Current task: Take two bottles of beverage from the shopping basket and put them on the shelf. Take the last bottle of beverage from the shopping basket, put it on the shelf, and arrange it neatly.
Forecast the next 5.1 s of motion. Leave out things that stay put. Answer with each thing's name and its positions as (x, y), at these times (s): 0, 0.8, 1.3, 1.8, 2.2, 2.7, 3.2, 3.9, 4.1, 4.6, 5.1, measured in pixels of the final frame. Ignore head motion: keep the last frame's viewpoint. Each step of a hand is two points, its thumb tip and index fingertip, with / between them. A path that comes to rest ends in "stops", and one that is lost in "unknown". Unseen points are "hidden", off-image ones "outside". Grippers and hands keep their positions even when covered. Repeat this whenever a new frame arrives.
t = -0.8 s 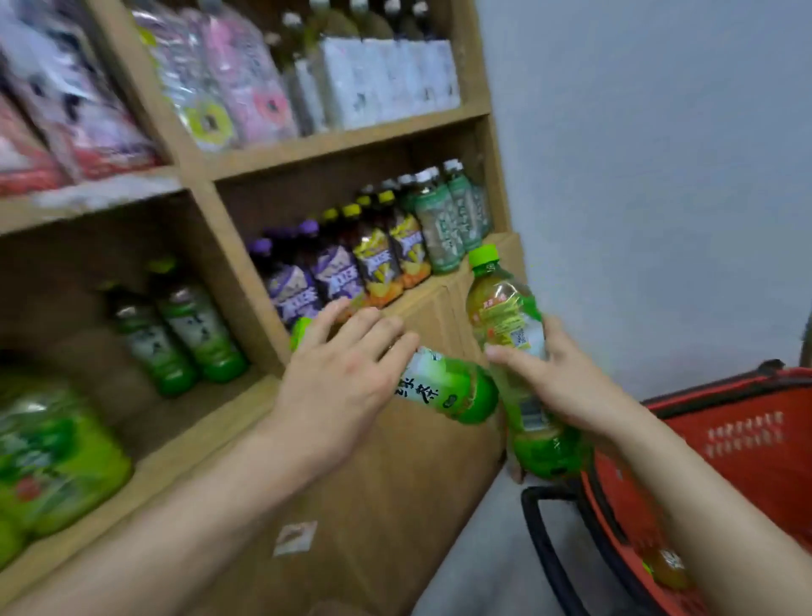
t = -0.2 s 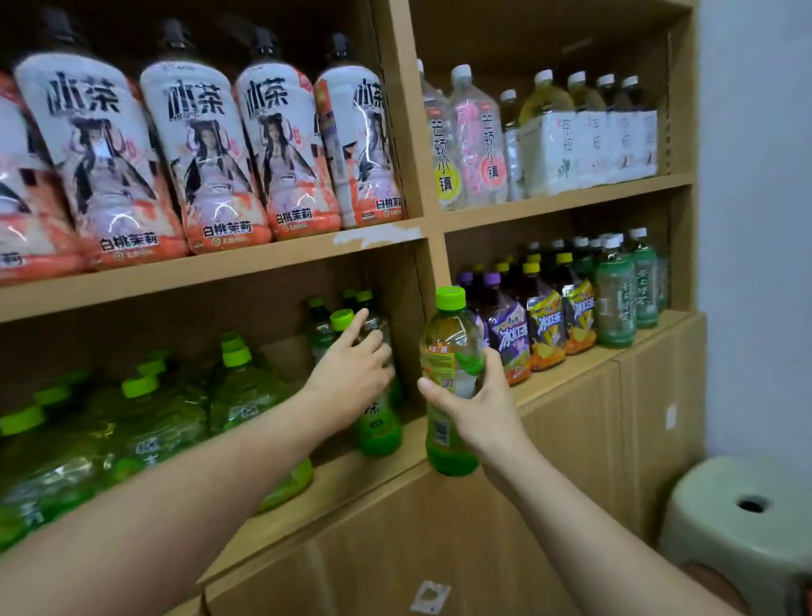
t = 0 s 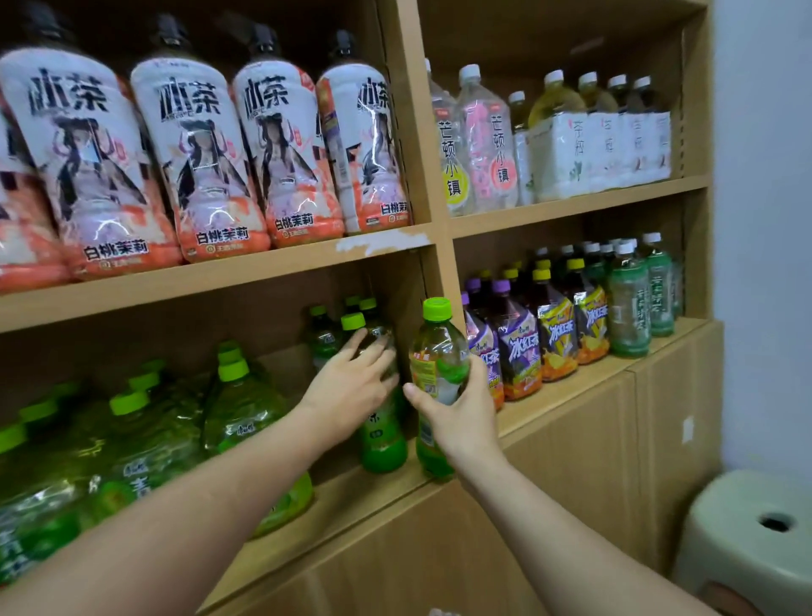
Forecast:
green tea bottle with white-green label: (373, 396) (363, 394) (363, 394) (363, 394) (363, 394) (363, 394) (363, 394) (363, 394) (363, 394) (350, 391) (345, 387)
green tea bottle with white-green label: (439, 385) (422, 385) stops
yellow-green plum tea bottle: outside outside outside outside outside outside outside (467, 501) (431, 415) (396, 411) (400, 408)
left hand: (368, 400)/(386, 372) (419, 416)/(421, 378) (782, 544)/(784, 539) outside outside outside outside (433, 504)/(415, 452) (364, 422)/(332, 381) (382, 415)/(329, 388) (367, 428)/(314, 390)
right hand: (402, 388)/(448, 354) (489, 457)/(509, 413) outside outside outside outside outside (432, 561)/(448, 489) (403, 458)/(421, 409) (366, 444)/(399, 389) (368, 434)/(413, 397)

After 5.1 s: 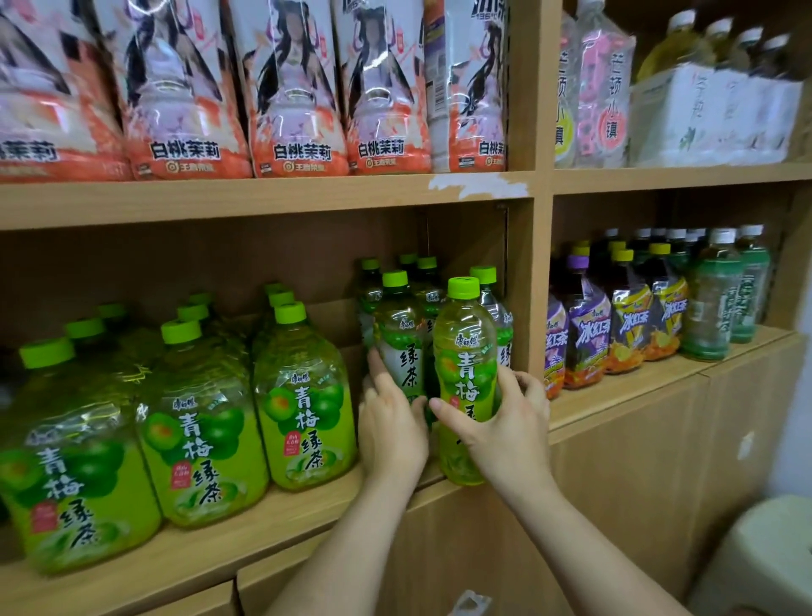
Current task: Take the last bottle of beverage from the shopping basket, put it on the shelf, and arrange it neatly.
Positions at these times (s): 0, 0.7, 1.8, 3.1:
green tea bottle with white-green label: (401, 348) (390, 329) (382, 324) (382, 324)
green tea bottle with white-green label: (500, 337) hidden (467, 350) (455, 335)
yellow-green plum tea bottle: (466, 380) (468, 369) (419, 373) (410, 347)
left hand: (420, 395)/(367, 347) (389, 365)/(391, 351) (435, 392)/(388, 356) (417, 384)/(379, 348)
right hand: (432, 403)/(477, 369) (446, 398)/(477, 367) (449, 338)/(447, 253) (457, 384)/(452, 333)

